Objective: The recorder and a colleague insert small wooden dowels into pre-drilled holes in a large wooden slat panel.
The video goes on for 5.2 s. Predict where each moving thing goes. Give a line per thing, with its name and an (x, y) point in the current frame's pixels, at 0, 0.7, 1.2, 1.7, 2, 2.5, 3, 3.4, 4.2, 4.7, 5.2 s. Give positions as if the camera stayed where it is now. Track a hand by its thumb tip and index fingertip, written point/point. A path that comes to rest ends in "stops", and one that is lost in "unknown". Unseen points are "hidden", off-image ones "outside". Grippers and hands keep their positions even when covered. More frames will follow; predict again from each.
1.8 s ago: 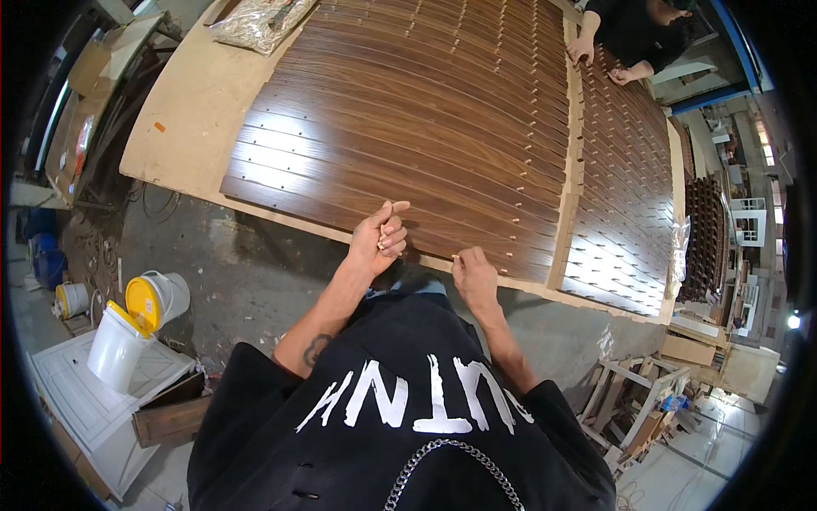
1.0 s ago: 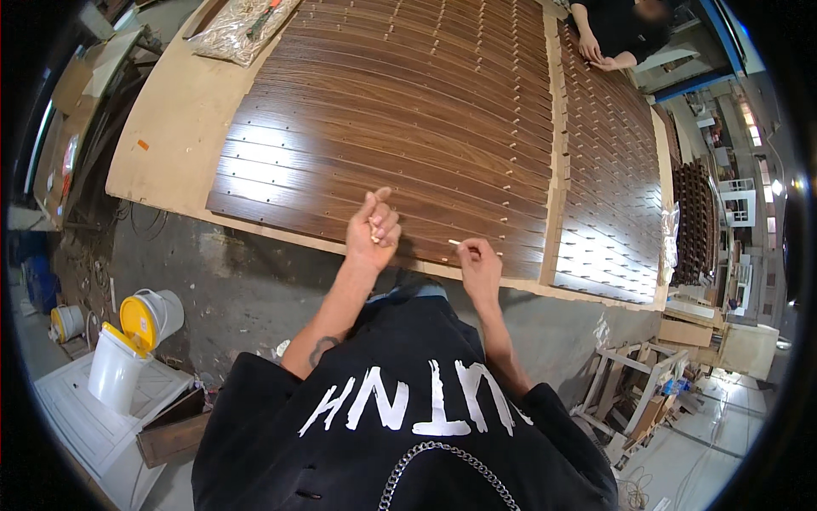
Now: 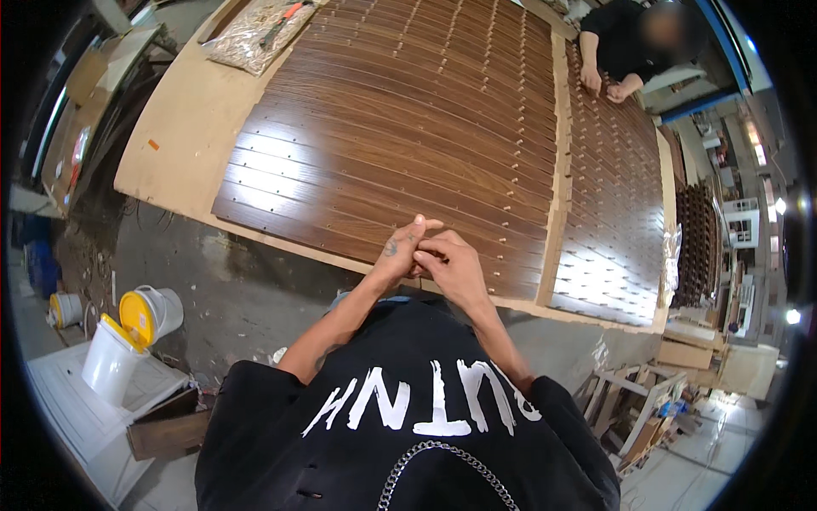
handful of small wooden dowels: hidden hidden (392, 246) (401, 243) (414, 245) (403, 232) (413, 224) (422, 227) (422, 217) (412, 217) (403, 217)
left hand: (420, 216)/(439, 227) (411, 222)/(424, 235) (396, 214)/(415, 229) (397, 201)/(426, 221) (412, 202)/(435, 218) (404, 187)/(426, 207) (410, 176)/(443, 198) (422, 182)/(450, 200) (416, 176)/(437, 186) (415, 175)/(439, 185) (409, 186)/(425, 207)
right hand: (421, 255)/(423, 246) (456, 239)/(455, 238) (460, 244)/(462, 242) (449, 243)/(452, 238) (431, 236)/(432, 229) (467, 222)/(465, 223) (451, 228)/(456, 222) (453, 223)/(456, 222) (447, 213)/(451, 217) (427, 222)/(425, 216) (471, 205)/(473, 204)

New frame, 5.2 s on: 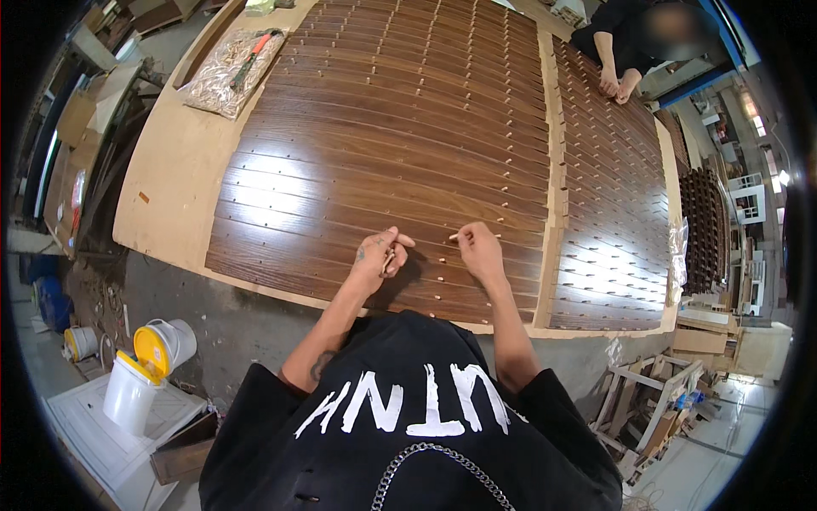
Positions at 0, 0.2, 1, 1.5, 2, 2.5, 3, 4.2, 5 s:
handful of small wooden dowels: (388, 259) (380, 256) (391, 272) hidden hidden hidden (372, 256) hidden (360, 249)
small wooden dowel: hidden hidden (418, 245) (445, 218) hidden hidden hidden hidden hidden
left hand: (391, 227)/(410, 246) (380, 227)/(399, 236) (408, 243)/(410, 260) (399, 244)/(406, 250) (401, 225)/(412, 227) (403, 233)/(414, 241) (377, 231)/(390, 238) (402, 261)/(396, 219) (362, 227)/(374, 232)
right hand: (460, 236)/(462, 235) (453, 239)/(457, 239) (427, 239)/(425, 241) (446, 218)/(453, 223) (437, 222)/(448, 223) (413, 249)/(411, 249) (457, 205)/(460, 204) (402, 257)/(403, 253) (459, 190)/(460, 191)

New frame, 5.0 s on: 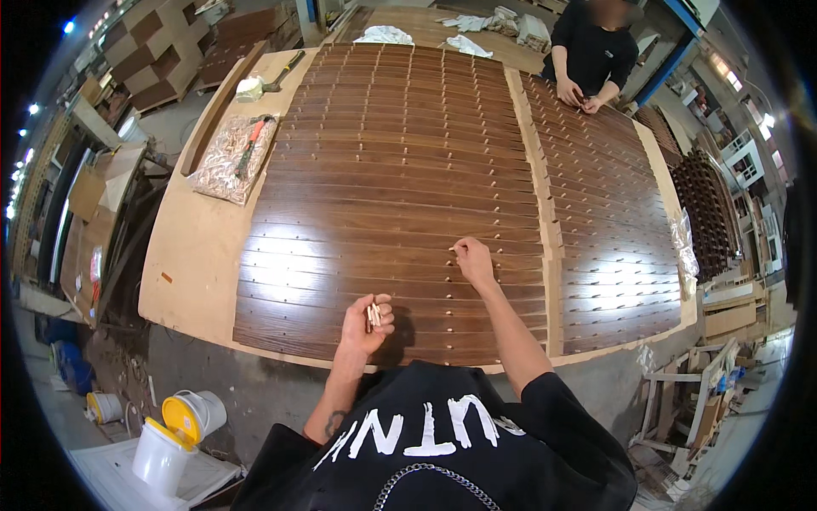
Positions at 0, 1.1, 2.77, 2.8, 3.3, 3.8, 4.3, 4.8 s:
handful of small wooden dowels: (373, 316) (387, 321) hidden hidden (380, 307) (373, 313) (366, 319) (358, 324)
small wooden dowel: hidden hidden hidden hidden (381, 286) (406, 259) (424, 245) (441, 231)
left hand: (372, 295)/(383, 298) (401, 298)/(406, 287) (417, 312)/(411, 322) (418, 310)/(412, 320) (382, 289)/(395, 291) (396, 266)/(388, 265) (376, 283)/(381, 299) (365, 300)/(372, 303)
right hand: (457, 247)/(458, 247) (434, 267)/(438, 265) (414, 295)/(413, 295) (414, 296)/(413, 297) (456, 214)/(464, 218) (449, 218)/(457, 213) (432, 266)/(433, 259) (447, 232)/(442, 230)

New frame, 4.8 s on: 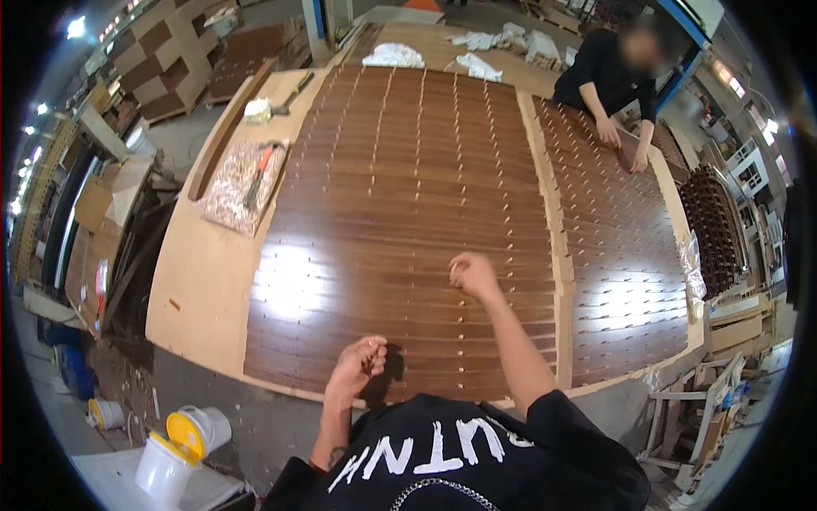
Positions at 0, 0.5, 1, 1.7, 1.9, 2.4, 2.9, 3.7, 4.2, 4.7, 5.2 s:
small wooden dowel: (452, 267) (463, 244) hidden hidden hidden hidden hidden hidden hidden hidden hidden
small wooden dowel: hidden (355, 343) (362, 325) (387, 343) (439, 276) hidden hidden hidden hidden hidden hidden
small wooden dowel: hidden hidden hidden hidden hidden (351, 330) (392, 308) (461, 215) hidden hidden hidden
left hand: (375, 340)/(383, 342) (355, 341)/(360, 349) (360, 323)/(372, 333) (380, 338)/(380, 359) (380, 321)/(384, 336) (349, 330)/(360, 337) (391, 313)/(399, 323) (386, 316)/(396, 320) (375, 316)/(382, 321) (369, 310)/(379, 307) (364, 316)/(372, 314)
right hand: (458, 268)/(453, 265) (464, 240)/(469, 240) (462, 241)/(463, 243) (395, 342)/(389, 342) (444, 278)/(444, 279) (459, 226)/(465, 225) (441, 242)/(450, 232) (464, 213)/(468, 213) (458, 213)/(459, 213) (378, 319)/(378, 320) (420, 206)/(424, 206)

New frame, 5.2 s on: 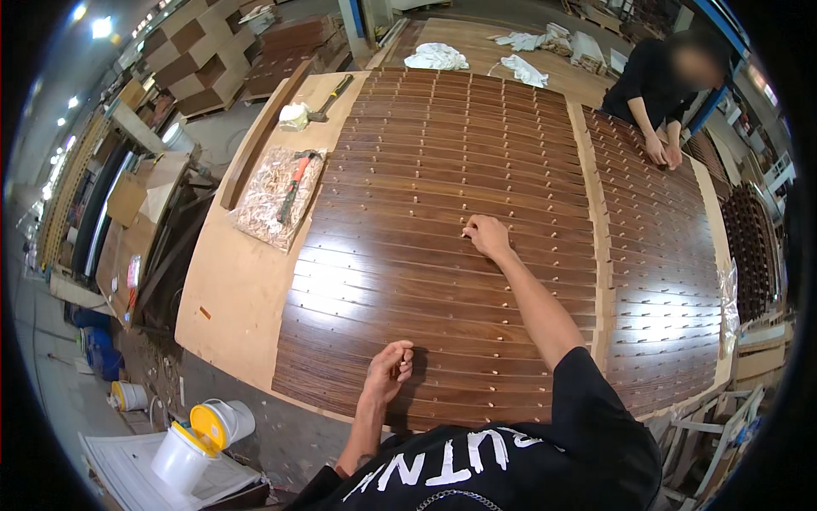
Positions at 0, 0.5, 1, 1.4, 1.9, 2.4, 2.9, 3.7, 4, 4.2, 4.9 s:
small wooden dowel: hidden hidden hidden hidden hidden hidden (444, 305) (462, 263) hidden hidden hidden
left hand: (401, 346)/(409, 344) (395, 354)/(404, 358) (435, 376)/(420, 377) (409, 358)/(418, 359) (399, 355)/(407, 348) (424, 355)/(433, 359) (406, 351)/(423, 363) (397, 359)/(409, 376) (383, 362)/(408, 384) (383, 366)/(411, 396) (396, 380)/(419, 354)
right hand: (467, 230)/(472, 230) (461, 236)/(468, 229) (423, 368)/(426, 371) (473, 242)/(476, 244) (458, 250)/(466, 243) (428, 375)/(428, 373) (449, 306)/(451, 303) (462, 261)/(468, 258) (423, 324)/(422, 318) (407, 373)/(403, 369) (410, 388)/(408, 381)

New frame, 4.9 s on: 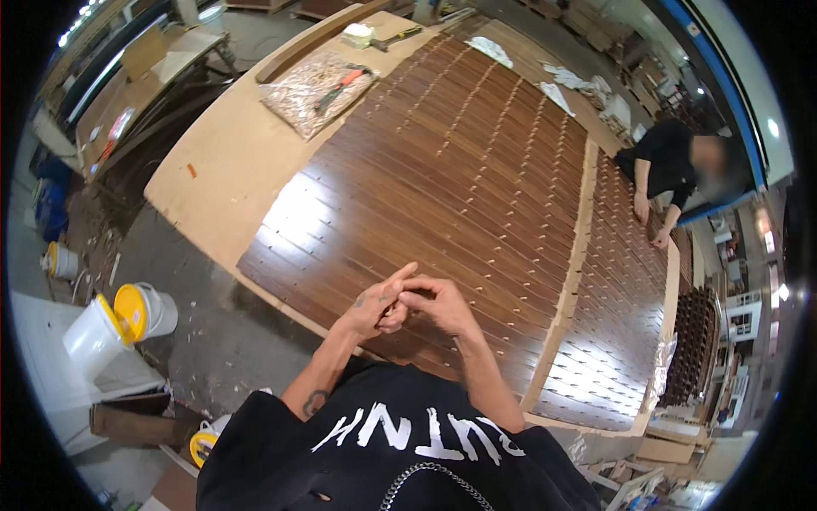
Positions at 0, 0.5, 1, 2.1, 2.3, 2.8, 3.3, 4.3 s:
handful of small wooden dowels: hidden hidden (372, 287) (356, 291) (354, 283) hidden hidden hidden
left hand: (397, 280)/(415, 270) (379, 286)/(388, 287) (379, 283)/(379, 260) (358, 280)/(364, 269) (359, 284)/(362, 267) (396, 304)/(389, 269) (363, 299)/(353, 281) (358, 324)/(351, 307)
right hand: (403, 296)/(399, 290) (465, 232)/(465, 235) (453, 226)/(462, 225) (467, 239)/(462, 240) (457, 238)/(451, 236) (398, 294)/(397, 292) (458, 233)/(462, 233) (445, 233)/(452, 234)

